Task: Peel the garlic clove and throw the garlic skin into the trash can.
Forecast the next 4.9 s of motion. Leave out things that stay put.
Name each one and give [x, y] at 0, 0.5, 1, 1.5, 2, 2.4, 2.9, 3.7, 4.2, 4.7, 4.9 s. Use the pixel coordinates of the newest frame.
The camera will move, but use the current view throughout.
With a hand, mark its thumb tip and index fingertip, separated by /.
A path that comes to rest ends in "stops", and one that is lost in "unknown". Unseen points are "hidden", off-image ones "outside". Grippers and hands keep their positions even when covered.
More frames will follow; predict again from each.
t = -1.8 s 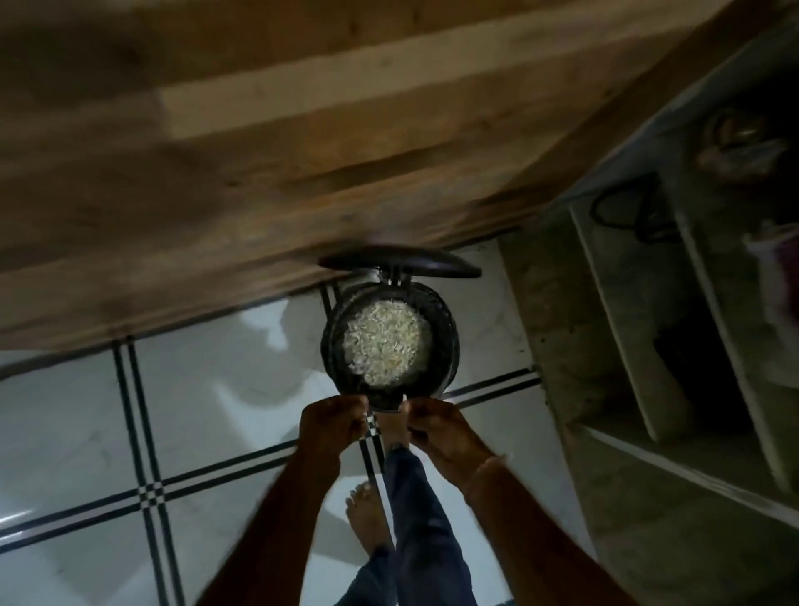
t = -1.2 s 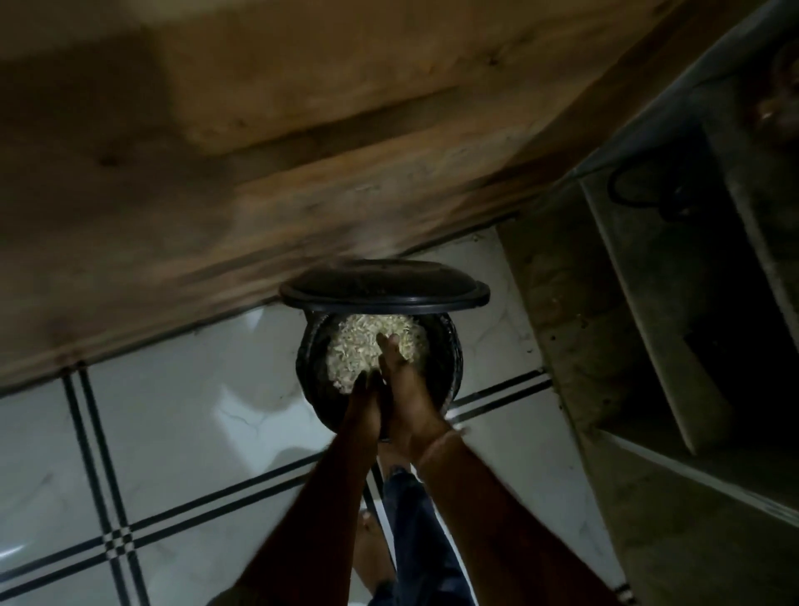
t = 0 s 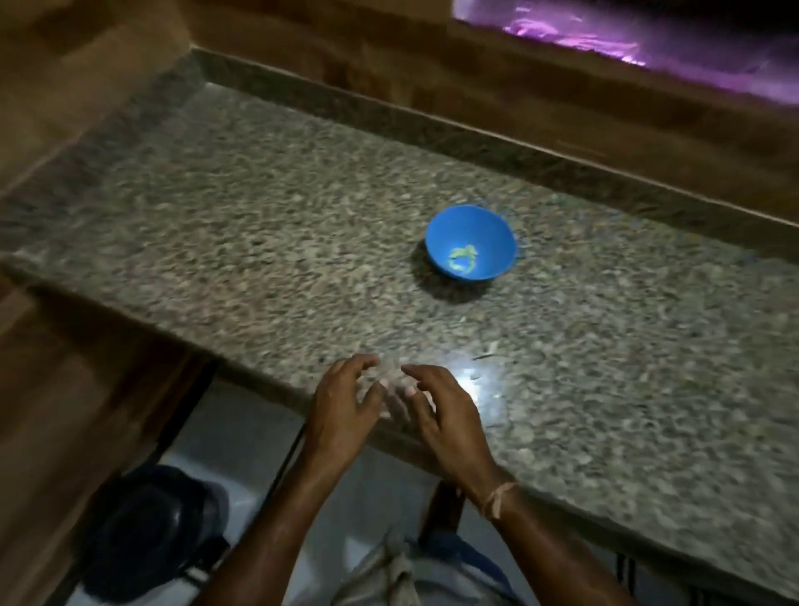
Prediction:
garlic clove: hidden hidden hidden hidden hidden hidden hidden hidden [549, 352] [539, 394] [538, 398]
garlic stem piece: [484, 350] [484, 350] [484, 350] [486, 347] [508, 345] [522, 344] [521, 352] [514, 363] [505, 354] [498, 363] [499, 351]
peeled garlic clove: hidden [465, 374] [470, 279] [457, 266] [457, 266] [457, 266] [457, 266] hidden hidden hidden hidden
left hand: [380, 381]/[378, 360] [480, 380]/[475, 369] [479, 271]/[477, 272] [510, 338]/[509, 319] [528, 334]/[525, 325] [547, 341]/[538, 328] [537, 352]/[537, 336] [520, 362]/[518, 355] [509, 343]/[506, 339] [499, 346]/[496, 351] [496, 359]/[494, 363]
right hand: [410, 385]/[403, 367] [515, 339]/[511, 327] [502, 343]/[502, 322] [525, 352]/[523, 331] [537, 346]/[536, 331] [553, 345]/[551, 336] [548, 353]/[553, 349] [528, 361]/[530, 360] [549, 352]/[553, 352] [542, 397]/[543, 397] [543, 399]/[543, 402]

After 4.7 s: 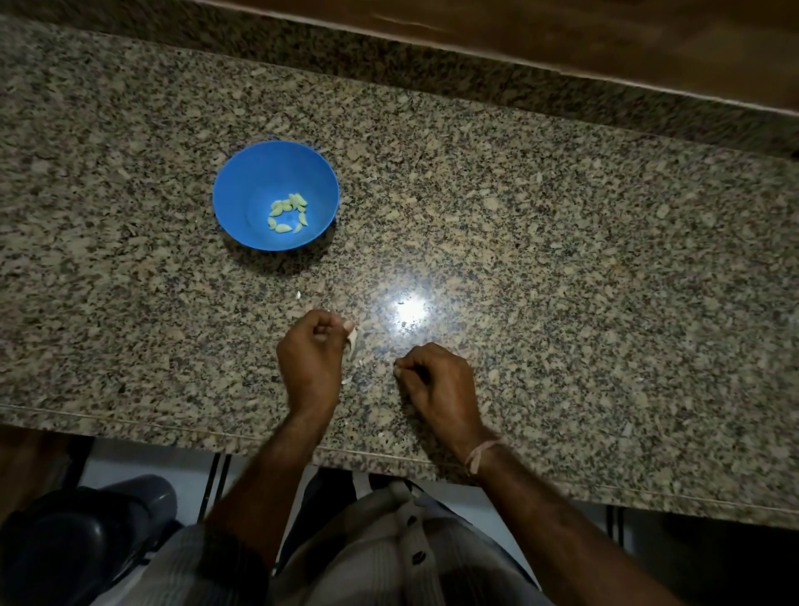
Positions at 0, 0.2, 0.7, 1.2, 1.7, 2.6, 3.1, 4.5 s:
garlic clove: [398, 366] [398, 371] [389, 372] [384, 380] [367, 385] [364, 366] [373, 357] [373, 357]
left hand: [346, 320]/[343, 328] [338, 341]/[338, 345] [371, 381]/[373, 376] [378, 377]/[379, 383] [364, 384]/[362, 399] [361, 354]/[365, 379] [362, 356]/[369, 357] [364, 350]/[371, 369]
right hand: [403, 368]/[402, 370] [404, 370]/[402, 374] [406, 378]/[404, 383] [384, 385]/[386, 382] [375, 372]/[385, 396] [371, 349]/[369, 371] [378, 354]/[381, 359] [389, 343]/[390, 366]

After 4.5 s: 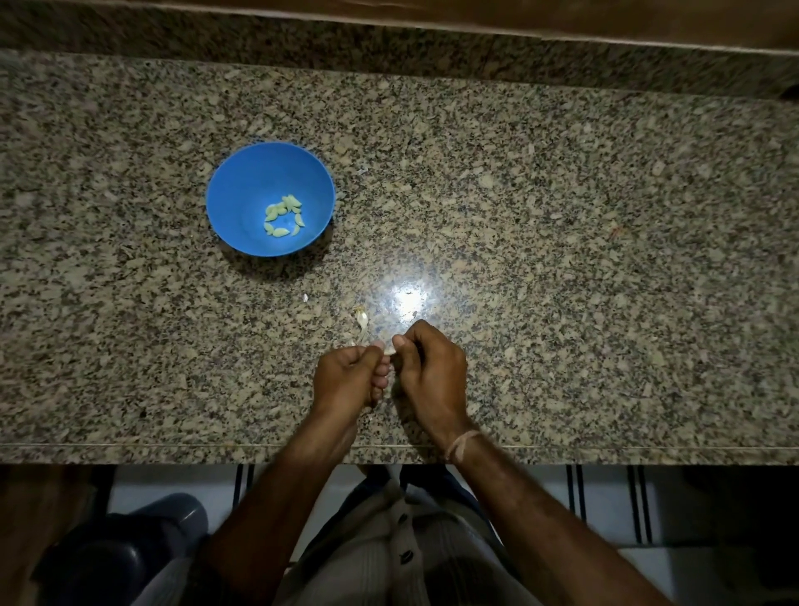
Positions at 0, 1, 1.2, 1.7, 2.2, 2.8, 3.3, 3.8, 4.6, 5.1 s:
left hand: [379, 345]/[389, 364] [374, 348]/[381, 349] [377, 355]/[387, 342] [389, 346]/[390, 348] [390, 348]/[394, 347] [389, 347]/[396, 341] [387, 348]/[396, 349] [379, 353]/[393, 355] [391, 353]/[395, 349] [389, 362]/[396, 360]
right hand: [403, 335]/[407, 358] [390, 351]/[390, 354] [403, 347]/[397, 353] [403, 346]/[399, 343] [403, 348]/[401, 346] [403, 346]/[400, 342] [406, 351]/[404, 345] [408, 351]/[410, 346] [404, 353]/[403, 348] [404, 358]/[404, 353]

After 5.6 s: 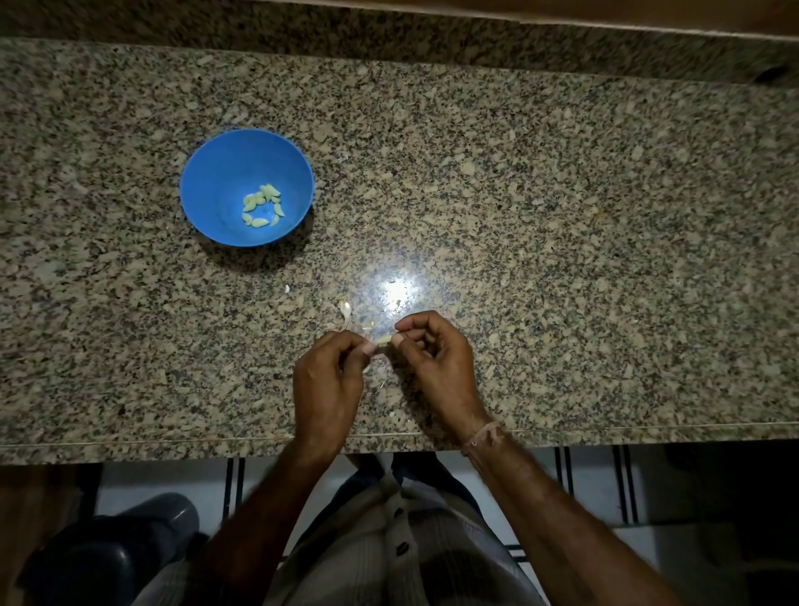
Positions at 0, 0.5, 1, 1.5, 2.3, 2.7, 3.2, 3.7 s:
garlic clove: [383, 341] [375, 344] [376, 343] [377, 342] [320, 355] stops
garlic skin pieces: hidden hidden [363, 368] [361, 364] [357, 357] [385, 368] [383, 362] [217, 536]
left hand: [362, 342]/[367, 354] [375, 343]/[371, 337] [368, 375]/[354, 355] [376, 344]/[379, 339] [338, 373]/[339, 372] [343, 376]/[343, 379] [349, 385]/[347, 385] [185, 545]/[177, 562]
right hand: [397, 338]/[399, 331] [385, 340]/[386, 334] [420, 378]/[413, 348] [403, 359]/[399, 337] [372, 367]/[353, 345] [403, 384]/[383, 368] [389, 369]/[390, 371] [214, 515]/[204, 546]

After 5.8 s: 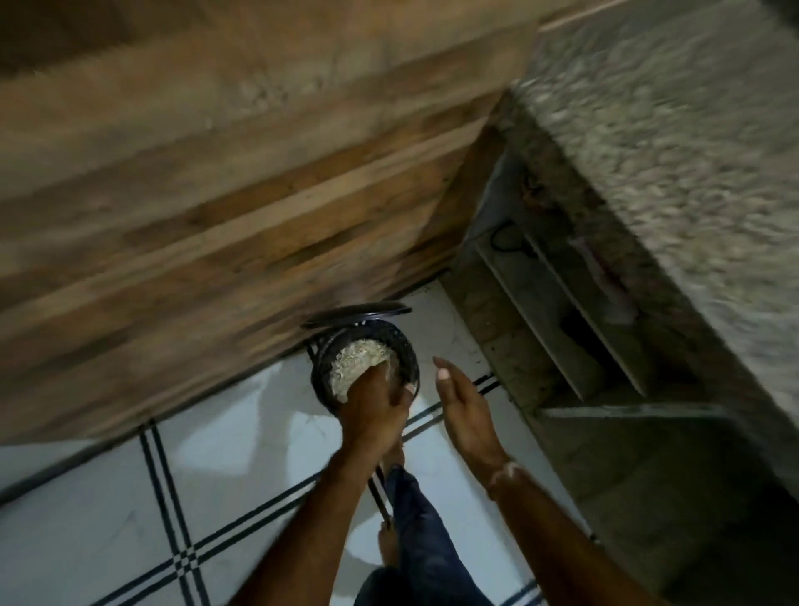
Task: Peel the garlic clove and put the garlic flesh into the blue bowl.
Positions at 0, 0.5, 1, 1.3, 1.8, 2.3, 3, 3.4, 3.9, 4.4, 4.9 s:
left hand: [407, 382]/[386, 358] outside/[792, 445] outside outside outside outside outside outside outside outside outside

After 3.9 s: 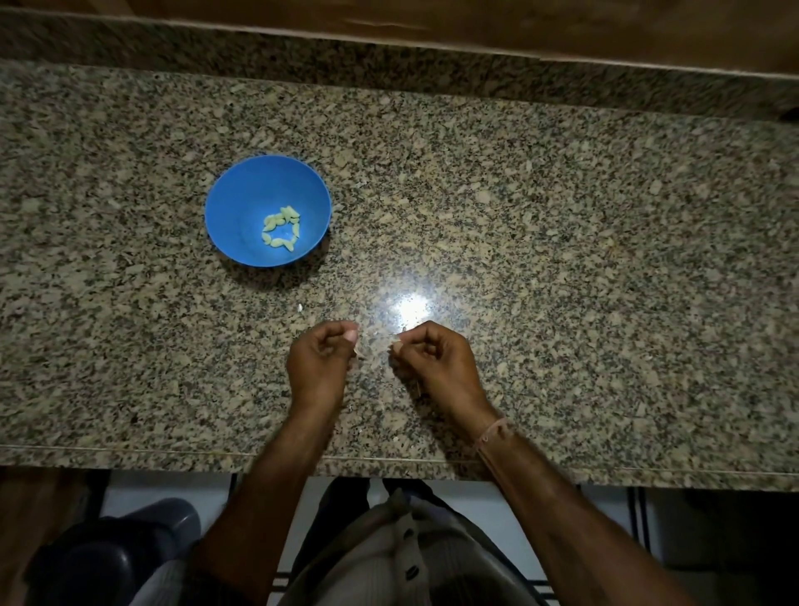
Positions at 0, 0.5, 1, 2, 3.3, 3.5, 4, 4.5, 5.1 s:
garlic stem piece: [353, 346] [354, 330] stops
garlic clove: [397, 345] [386, 387] [378, 395] [376, 381] [383, 372] [379, 376] [376, 381] [383, 372] [378, 371]
left hand: [349, 333]/[353, 326] [364, 378]/[360, 370] [364, 394]/[359, 380] [374, 369]/[368, 391] [370, 361]/[368, 378] [372, 366]/[370, 394] [374, 364]/[373, 397] [375, 368]/[372, 386] [369, 366]/[374, 385]
right hand: [399, 347]/[400, 347] [386, 385]/[393, 388] [388, 393]/[392, 396] [385, 374]/[390, 399] [384, 369]/[394, 388] [383, 364]/[389, 390] [382, 360]/[384, 391] [385, 372]/[384, 373] [386, 370]/[384, 367]

